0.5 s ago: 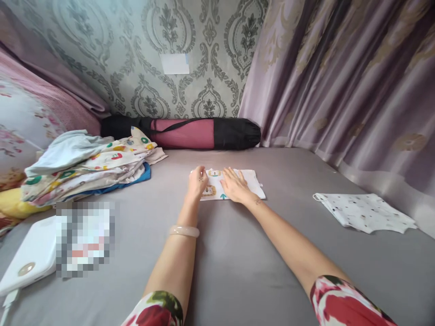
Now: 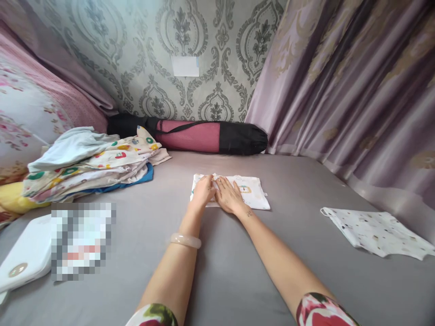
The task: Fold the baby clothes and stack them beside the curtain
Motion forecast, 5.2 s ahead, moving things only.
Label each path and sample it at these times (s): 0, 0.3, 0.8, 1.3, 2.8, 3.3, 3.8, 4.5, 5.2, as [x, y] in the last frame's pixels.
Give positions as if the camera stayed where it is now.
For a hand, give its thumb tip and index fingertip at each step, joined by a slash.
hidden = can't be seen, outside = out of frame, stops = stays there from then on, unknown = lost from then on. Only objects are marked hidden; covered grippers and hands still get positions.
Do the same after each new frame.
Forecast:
lion-print baby garment: [230, 191] [230, 191] [230, 191] [230, 191] [230, 191] [230, 190] [234, 192] [237, 188] [234, 203]
left hand: [210, 183]/[214, 179] [213, 185]/[217, 179] [215, 187]/[220, 182] [216, 188]/[220, 182] [210, 180]/[210, 180] [209, 180]/[209, 175] [208, 179]/[205, 176] [203, 179]/[210, 177] [210, 206]/[216, 204]
right hand: [217, 190]/[216, 180] [229, 187]/[229, 178] [235, 185]/[235, 177] [239, 185]/[241, 177] [252, 182]/[246, 179] [251, 183]/[247, 179] [258, 184]/[253, 180] [275, 191]/[263, 186] [263, 207]/[251, 204]

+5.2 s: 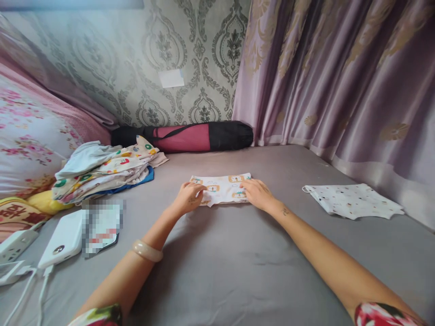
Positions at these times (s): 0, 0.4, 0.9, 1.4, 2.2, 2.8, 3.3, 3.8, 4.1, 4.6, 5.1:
left hand: [201, 193]/[208, 192] [218, 185]/[220, 179] [220, 186]/[220, 179] [213, 184]/[206, 179] [204, 183]/[200, 177] [207, 184]/[203, 179] [212, 186]/[208, 180] [217, 187]/[214, 180] [217, 186]/[214, 180] [222, 188]/[218, 181] [220, 188]/[219, 180]
right hand: [248, 189]/[239, 189] [223, 186]/[220, 178] [223, 187]/[222, 178] [235, 183]/[237, 176] [241, 180]/[244, 174] [238, 181]/[241, 175] [234, 183]/[236, 177] [230, 185]/[231, 178] [230, 185]/[231, 178] [228, 187]/[230, 178] [223, 187]/[223, 179]

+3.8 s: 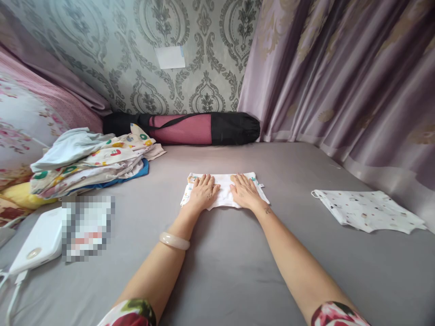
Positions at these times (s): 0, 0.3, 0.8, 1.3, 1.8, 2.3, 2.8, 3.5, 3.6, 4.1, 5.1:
left hand: [218, 186]/[214, 178] [218, 186]/[214, 178] [223, 188]/[219, 180] [221, 187]/[220, 178] [207, 179]/[211, 173] [191, 178]/[190, 174] [188, 177]/[188, 173] [182, 174]/[186, 173] [182, 174]/[186, 173] [178, 172]/[183, 171] [178, 171]/[182, 169]
right hand: [232, 185]/[233, 177] [233, 185]/[233, 176] [230, 187]/[232, 177] [224, 187]/[225, 177] [223, 187]/[225, 178] unknown

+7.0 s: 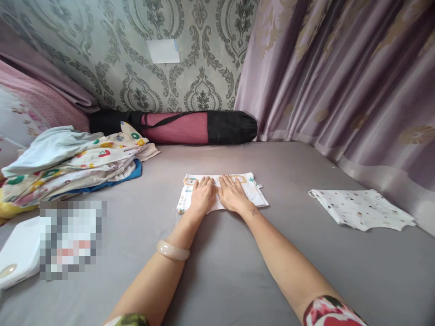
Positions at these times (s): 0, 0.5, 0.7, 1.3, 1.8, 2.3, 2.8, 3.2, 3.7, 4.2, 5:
left hand: [213, 187]/[215, 183] [214, 187]/[215, 183] [214, 187]/[214, 183] [214, 188]/[215, 184] [213, 188]/[214, 185] [211, 187]/[210, 182] [215, 186]/[212, 179] [219, 189]/[215, 184] [187, 179]/[184, 181] [189, 186]/[183, 191] [193, 191]/[187, 192]

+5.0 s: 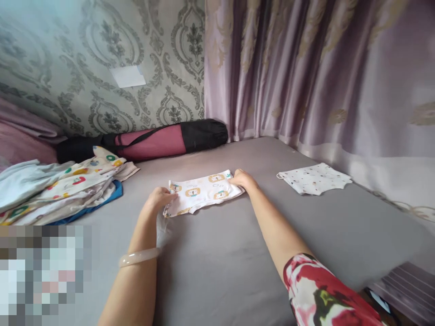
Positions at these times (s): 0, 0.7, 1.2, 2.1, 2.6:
lion-print baby garment: [203, 192] [222, 187] [298, 173] [320, 174] [314, 177]
right hand: [230, 182]/[232, 179] [247, 180]/[245, 176] [317, 164]/[318, 168] [348, 158]/[349, 158] [345, 167]/[339, 166]

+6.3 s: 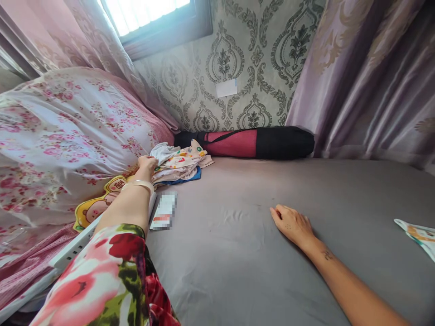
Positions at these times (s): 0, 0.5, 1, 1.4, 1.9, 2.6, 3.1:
plain white baby garment: [165, 151] [182, 144] [224, 159] [274, 173] [285, 190] [313, 204] [319, 216]
right hand: [273, 210]/[279, 220] [273, 210]/[277, 219] [275, 211]/[277, 219] [282, 196]/[291, 181] [329, 189]/[319, 176] [363, 175]/[353, 174] [357, 207]/[354, 214]

